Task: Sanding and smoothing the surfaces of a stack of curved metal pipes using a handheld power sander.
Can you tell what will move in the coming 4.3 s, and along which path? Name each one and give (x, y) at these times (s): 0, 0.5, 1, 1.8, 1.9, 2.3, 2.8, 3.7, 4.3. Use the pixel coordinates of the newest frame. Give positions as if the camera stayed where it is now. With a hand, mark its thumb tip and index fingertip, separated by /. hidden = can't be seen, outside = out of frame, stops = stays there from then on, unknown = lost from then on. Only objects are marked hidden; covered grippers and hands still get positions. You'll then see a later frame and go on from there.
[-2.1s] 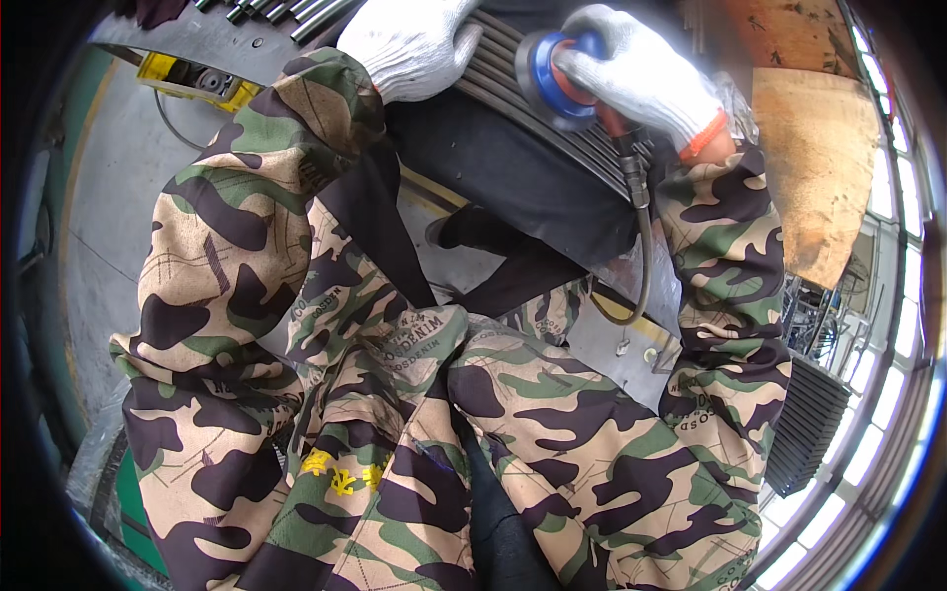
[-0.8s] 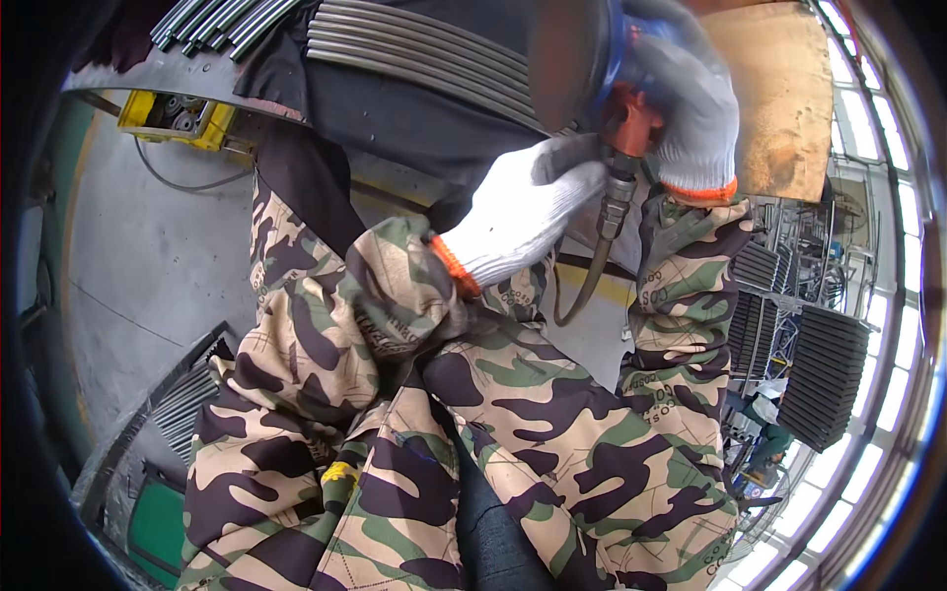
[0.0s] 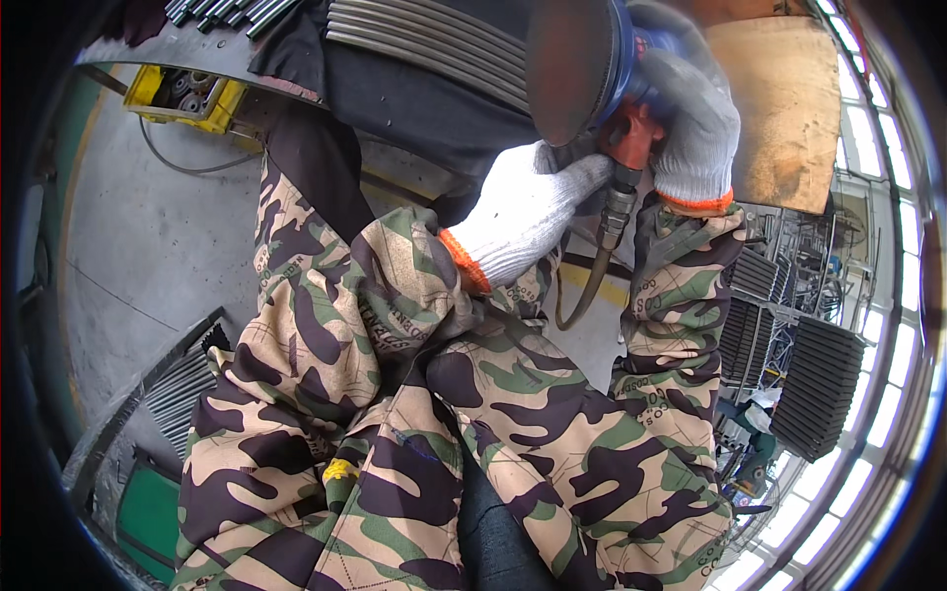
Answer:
blue and red pneumatic sander: (610, 77) (587, 65) (533, 85) (500, 63) (496, 59) (498, 68) (485, 56) (485, 56) (506, 46)
left hand: (598, 165)/(602, 161) (521, 162)/(535, 151) (423, 24)/outside (429, 16)/outside (426, 16)/outside (425, 28)/outside outside outside outside
right hand: (650, 57)/(642, 13) (600, 56)/(606, 24) (532, 61)/(539, 42) (496, 37)/(510, 20) (496, 35)/(511, 20) (509, 35)/(524, 26) (501, 23)/(513, 11) (495, 17)/(514, 9) (506, 24)/(520, 5)

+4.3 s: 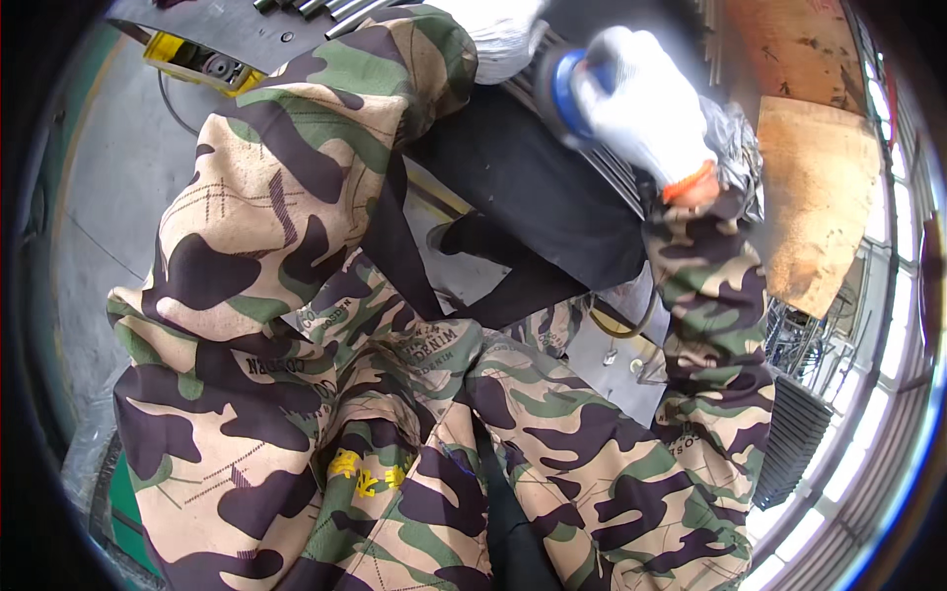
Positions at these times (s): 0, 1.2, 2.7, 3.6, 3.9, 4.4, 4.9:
blue and red pneumatic sander: (577, 93) (570, 97) (610, 120) (600, 85) (586, 83) stops
bunch of dull curved metal pipes: (536, 83) (519, 81) (538, 102) (529, 103) (523, 95) stops
left hand: (546, 24)/(542, 1) (534, 18)/outside (502, 27)/(519, 0) (508, 39)/(524, 0) (518, 24)/outside (511, 33)/outside (524, 19)/outside
right hand: (583, 71)/(598, 54) (590, 77)/(607, 59) (619, 103)/(626, 86) (612, 64)/(622, 58) (601, 57)/(613, 52) (612, 54)/(623, 49) (611, 54)/(627, 50)

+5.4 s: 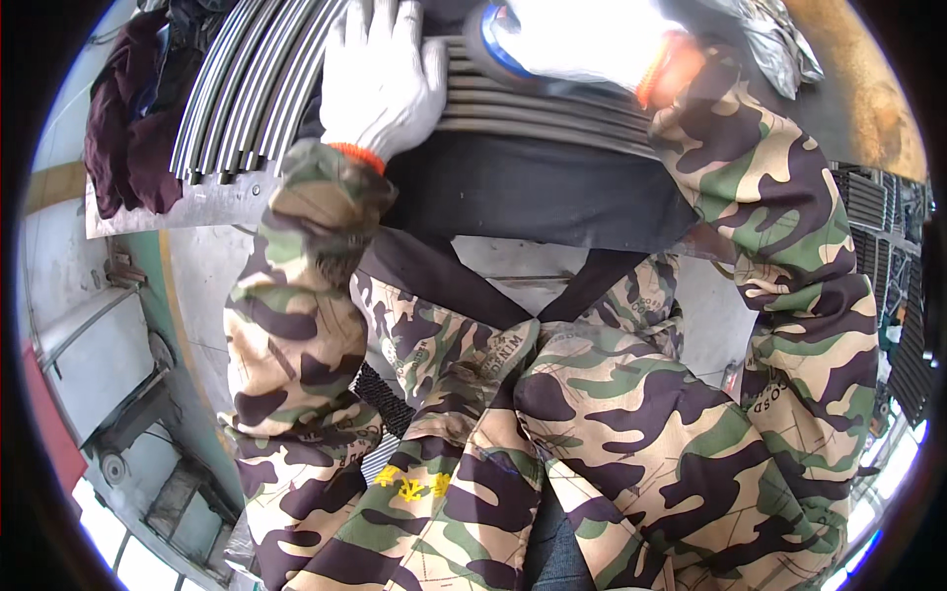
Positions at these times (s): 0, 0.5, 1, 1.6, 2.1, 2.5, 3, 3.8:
blue and red pneumatic sander: (509, 40) (542, 48) (524, 41) (626, 71) (633, 85) (641, 90) (622, 94) (526, 63)
bunch of dull curved metal pipes: (491, 89) (508, 81) (497, 101) (532, 77) (527, 87) (533, 96) (531, 105) (507, 108)
left hand: (437, 37)/outside (445, 31)/outside (423, 52)/(401, 11) (439, 16)/outside (409, 23)/outside (408, 45)/(393, 9) (415, 73)/(410, 42) (428, 68)/(424, 34)
right hand: (510, 5)/outside (528, 11)/outside (513, 7)/outside (621, 40)/(634, 27) (637, 66)/(646, 49) (639, 68)/(648, 52) (621, 77)/(613, 48) (515, 41)/(509, 19)

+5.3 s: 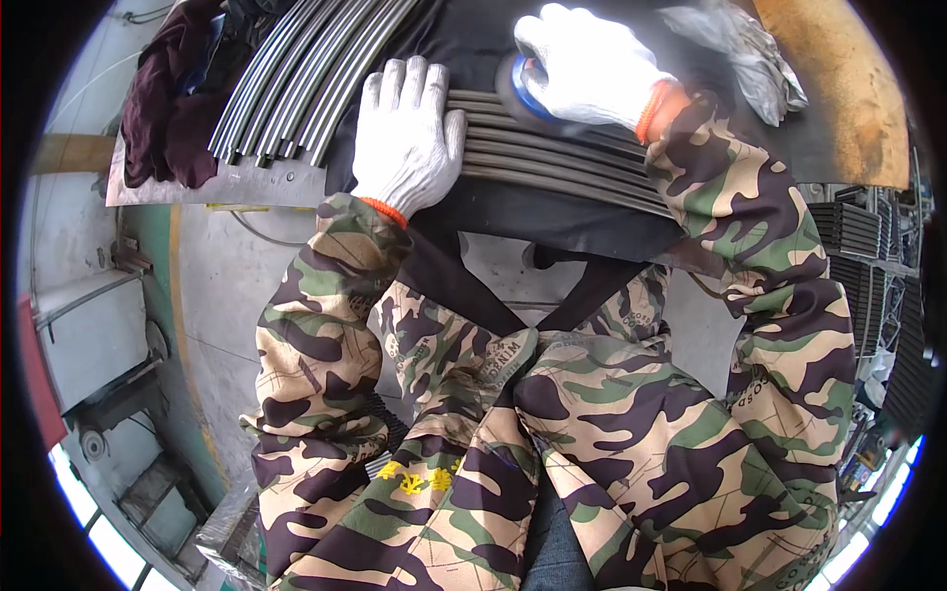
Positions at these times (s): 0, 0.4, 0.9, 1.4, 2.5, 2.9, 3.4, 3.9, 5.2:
blue and red pneumatic sander: (542, 86) (523, 100) (526, 83) (536, 98) (583, 99) (590, 106) (537, 88) (530, 72) (545, 113)
bunch of dull curved metal pipes: (515, 145) (499, 136) (509, 142) (504, 127) (526, 121) (531, 121) (508, 131) (498, 128) (497, 118)
left hand: (450, 110)/(436, 65) (451, 91)/(435, 52) (446, 103)/(432, 59) (456, 72)/(441, 36) (458, 69)/(451, 40) (450, 71)/(445, 48) (453, 78)/(439, 43) (443, 79)/(429, 45) (448, 70)/(437, 45)
right hand: (530, 58)/(537, 43) (516, 74)/(509, 50) (520, 56)/(529, 42) (533, 70)/(542, 54) (579, 72)/(591, 58) (579, 76)/(589, 61) (534, 61)/(541, 46) (534, 47)/(543, 31) (541, 79)/(544, 63)

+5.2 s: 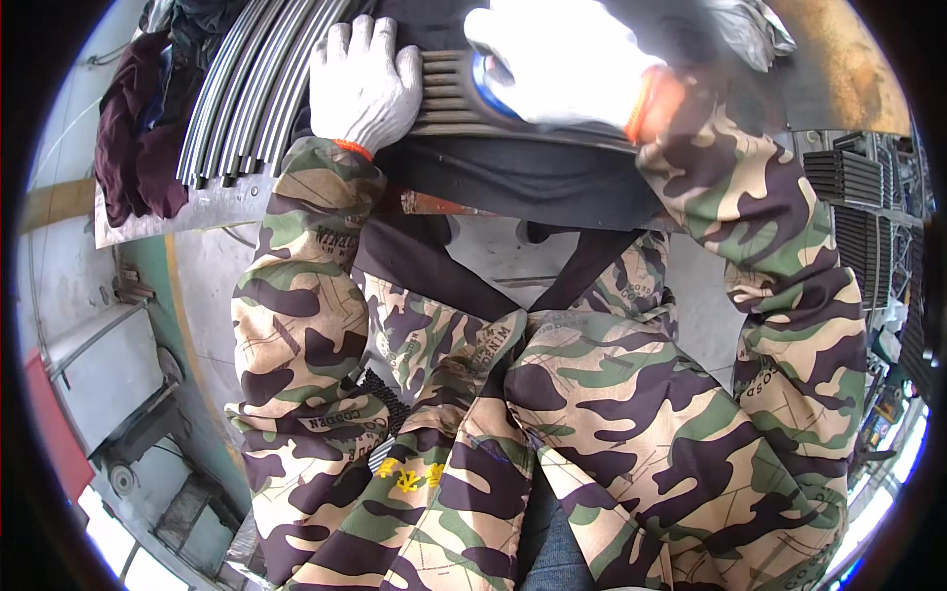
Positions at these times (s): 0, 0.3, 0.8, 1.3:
right hand: (496, 47)/(498, 31) (515, 55)/(518, 37) (488, 53)/(489, 36) (488, 68)/(492, 50)

